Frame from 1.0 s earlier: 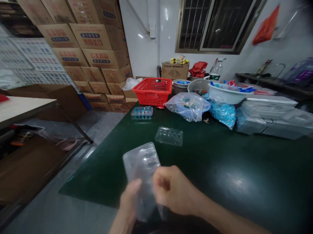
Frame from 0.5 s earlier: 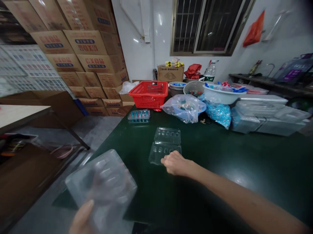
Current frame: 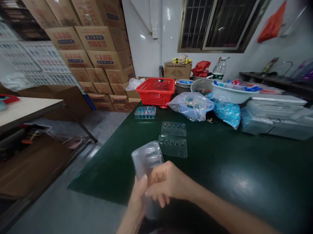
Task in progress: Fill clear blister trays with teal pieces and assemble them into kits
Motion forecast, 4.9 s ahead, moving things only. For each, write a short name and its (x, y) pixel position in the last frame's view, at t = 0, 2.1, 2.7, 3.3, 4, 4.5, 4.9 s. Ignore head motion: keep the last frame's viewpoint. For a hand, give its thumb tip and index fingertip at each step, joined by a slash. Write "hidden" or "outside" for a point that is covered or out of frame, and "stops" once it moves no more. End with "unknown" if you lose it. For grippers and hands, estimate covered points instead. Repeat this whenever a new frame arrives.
stack of clear blister trays: (149, 174) (101, 178) (156, 183) (157, 179) (160, 176) (166, 175) (170, 175)
clear blister tray: hidden (165, 177) (176, 161) stops
clear blister tray: hidden hidden hidden hidden hidden (200, 139) (201, 127)
left hand: (147, 176)/(156, 170) (91, 180)/(95, 175) (149, 181)/(164, 180) (149, 176)/(167, 188) (159, 175)/(166, 176) unknown
right hand: (146, 196)/(151, 196) (175, 195)/(174, 198) (152, 201)/(156, 209) (154, 195)/(157, 201) (160, 193)/(163, 198) (210, 151)/(208, 153) (200, 135)/(200, 136)

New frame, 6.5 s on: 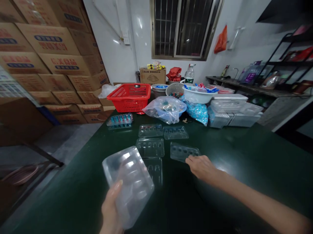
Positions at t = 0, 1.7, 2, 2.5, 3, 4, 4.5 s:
stack of clear blister trays: (129, 184) (141, 182) (130, 183) (162, 189) (157, 192) (134, 180) hidden
clear blister tray: (184, 153) (183, 146) stops
clear blister tray: hidden (173, 173) (187, 180) (188, 169) stops
clear blister tray: hidden hidden hidden hidden hidden (194, 136) (194, 129)
left hand: (124, 181)/(123, 181) (131, 180)/(134, 179) (120, 185)/(125, 173) (161, 191)/(164, 175) (153, 192)/(161, 179) (127, 181)/(134, 176) unknown
right hand: (193, 163)/(191, 166) (189, 201)/(191, 205) (202, 196)/(199, 201) (161, 221)/(163, 219) (157, 216)/(158, 222) (213, 148)/(211, 151) (196, 139)/(197, 136)

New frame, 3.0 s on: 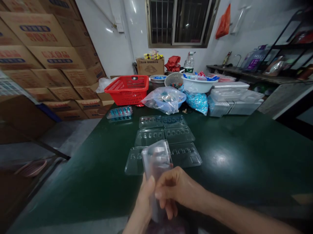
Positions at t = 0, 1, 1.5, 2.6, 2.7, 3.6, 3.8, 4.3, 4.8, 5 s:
stack of clear blister trays: (157, 174) (136, 166) hidden (163, 169) (162, 168) (145, 166) (151, 169) (173, 167) (172, 172) (172, 171)
clear blister tray: hidden hidden hidden hidden hidden (220, 132) (204, 136) (202, 133) stops
left hand: (154, 175)/(161, 164) (129, 167)/(136, 163) unknown
right hand: (158, 193)/(159, 199) (211, 134)/(209, 137) (195, 128)/(196, 125) (162, 178)/(165, 182) (162, 177)/(164, 182) (229, 146)/(224, 147) (219, 147)/(213, 148) (177, 185)/(179, 185) (171, 186)/(172, 194) (170, 185)/(172, 192)

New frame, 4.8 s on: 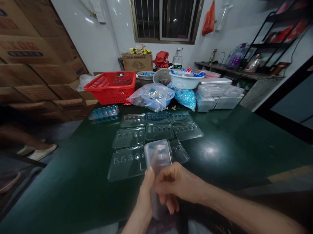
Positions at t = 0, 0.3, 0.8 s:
left hand: (153, 165)/(160, 158) (152, 165)/(163, 155) (163, 169)/(160, 156)

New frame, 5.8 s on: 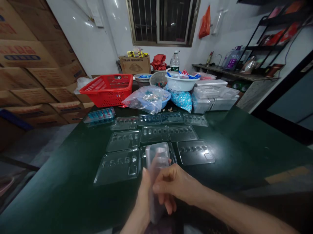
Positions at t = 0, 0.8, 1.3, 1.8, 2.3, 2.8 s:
stack of clear blister trays: (158, 177) (155, 172) (140, 169) (144, 170) (166, 179) (165, 175)
clear blister tray: hidden (175, 157) (221, 136) (205, 133) stops
left hand: (148, 168)/(159, 157) (152, 162)/(152, 150) (136, 167)/(140, 152) (137, 165)/(151, 155) (161, 169)/(168, 158) (168, 170)/(171, 159)
right hand: (155, 187)/(159, 197) (184, 163)/(186, 170) (234, 146)/(226, 145) (217, 142)/(210, 140) (161, 198)/(165, 200) (165, 193)/(166, 198)

